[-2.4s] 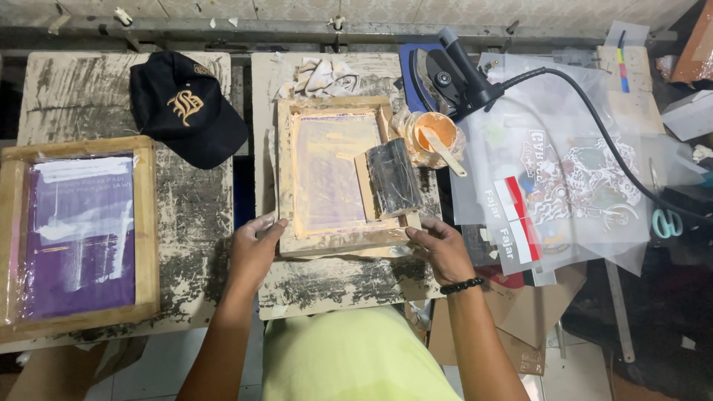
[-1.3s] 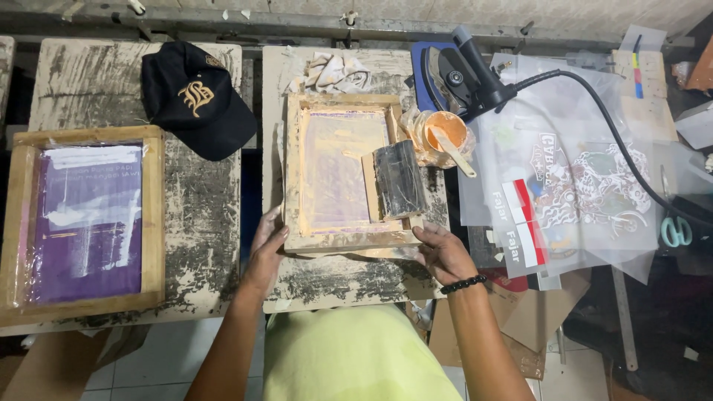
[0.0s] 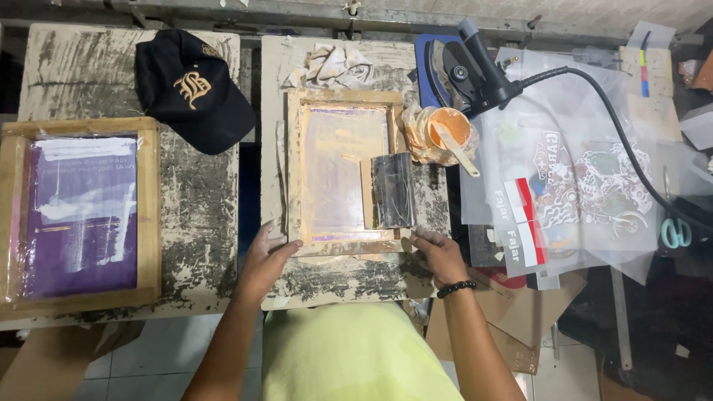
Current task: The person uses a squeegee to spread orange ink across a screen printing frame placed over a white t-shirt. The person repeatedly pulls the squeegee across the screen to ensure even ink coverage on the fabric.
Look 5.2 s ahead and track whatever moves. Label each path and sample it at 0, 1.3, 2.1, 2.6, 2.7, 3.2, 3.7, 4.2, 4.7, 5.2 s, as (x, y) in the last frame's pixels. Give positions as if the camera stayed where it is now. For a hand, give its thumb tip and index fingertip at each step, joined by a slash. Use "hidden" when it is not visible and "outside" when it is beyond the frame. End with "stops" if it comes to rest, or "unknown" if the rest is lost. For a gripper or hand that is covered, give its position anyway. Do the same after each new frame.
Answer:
ink-stained squeegee: (389, 192) (338, 124) (336, 149) (339, 134) (338, 153) (341, 165) (338, 152) (339, 164) (340, 144) (341, 148)
left hand: (303, 243)/(271, 222) (317, 193)/(301, 166) stops
right hand: (409, 238)/(417, 232) (356, 137)/(353, 134) (356, 165)/(347, 155) (357, 149)/(356, 146) (359, 171)/(356, 166) (361, 177)/(357, 174) (355, 165)/(353, 163) (355, 175)/(348, 171) (354, 157)/(355, 156) (352, 164)/(344, 149)

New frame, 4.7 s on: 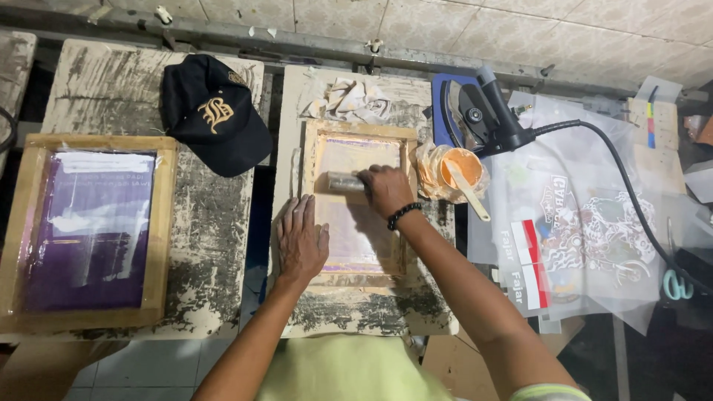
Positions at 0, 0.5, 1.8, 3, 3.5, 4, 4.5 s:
ink-stained squeegee: (358, 184) (358, 187) (358, 210) (360, 197) (361, 201) (360, 198) (363, 160)
right hand: (366, 189)/(367, 188) (364, 195)/(357, 181) (373, 214)/(368, 211) (371, 199)/(369, 199) (369, 205)/(367, 206) (368, 201)/(360, 195) (374, 165)/(373, 165)

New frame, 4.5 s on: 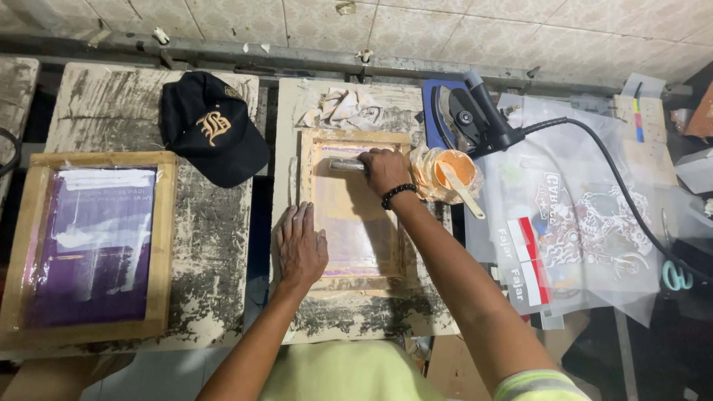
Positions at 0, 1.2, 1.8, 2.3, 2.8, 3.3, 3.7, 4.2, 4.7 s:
ink-stained squeegee: (359, 166) (357, 156) (355, 186) (356, 167) (356, 218) (357, 208) (355, 176) (357, 183) (357, 156)
right hand: (369, 170)/(369, 171) (367, 161)/(368, 160) (365, 188)/(359, 181) (368, 174)/(366, 171) (371, 224)/(362, 216) (368, 216)/(361, 206) (364, 179)/(362, 177) (364, 187)/(356, 177) (368, 162)/(365, 158)

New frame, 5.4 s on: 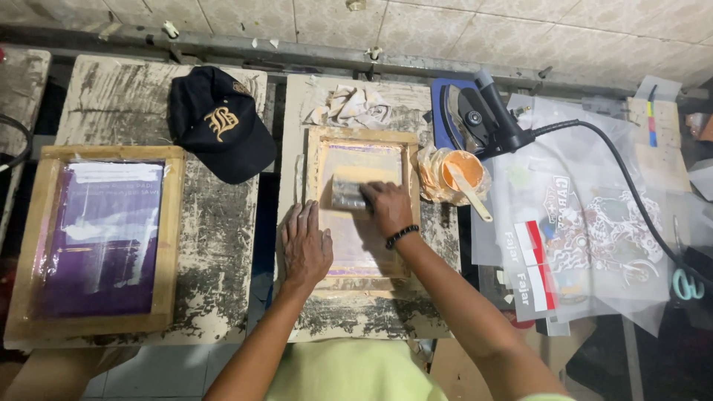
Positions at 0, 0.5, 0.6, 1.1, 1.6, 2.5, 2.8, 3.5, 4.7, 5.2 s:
ink-stained squeegee: (360, 195) (364, 164) (363, 189) (361, 187) (364, 160) (361, 216) (363, 158) (361, 191) (361, 193) (363, 155)
right hand: (367, 202)/(359, 191) (375, 173)/(373, 170) (373, 196)/(371, 192) (367, 191)/(360, 182) (376, 166)/(374, 163) (375, 218)/(367, 211) (375, 164)/(371, 158) (368, 199)/(361, 187) (370, 200)/(360, 187) (375, 164)/(374, 157)

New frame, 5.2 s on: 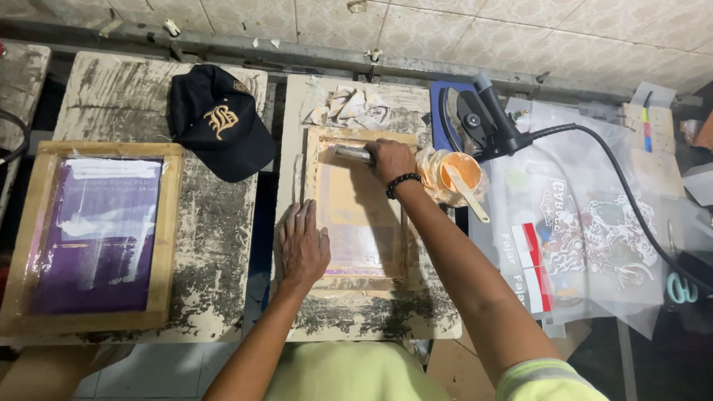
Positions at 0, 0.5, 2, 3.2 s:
ink-stained squeegee: (362, 155) (357, 230) (410, 216) (410, 216)
left hand: (322, 229)/(314, 201) (323, 228)/(314, 201) (308, 272)/(296, 260) (303, 256)/(298, 254)
right hand: (373, 164)/(373, 158) (370, 235)/(364, 227) (405, 279)/(414, 288) (423, 270)/(433, 273)

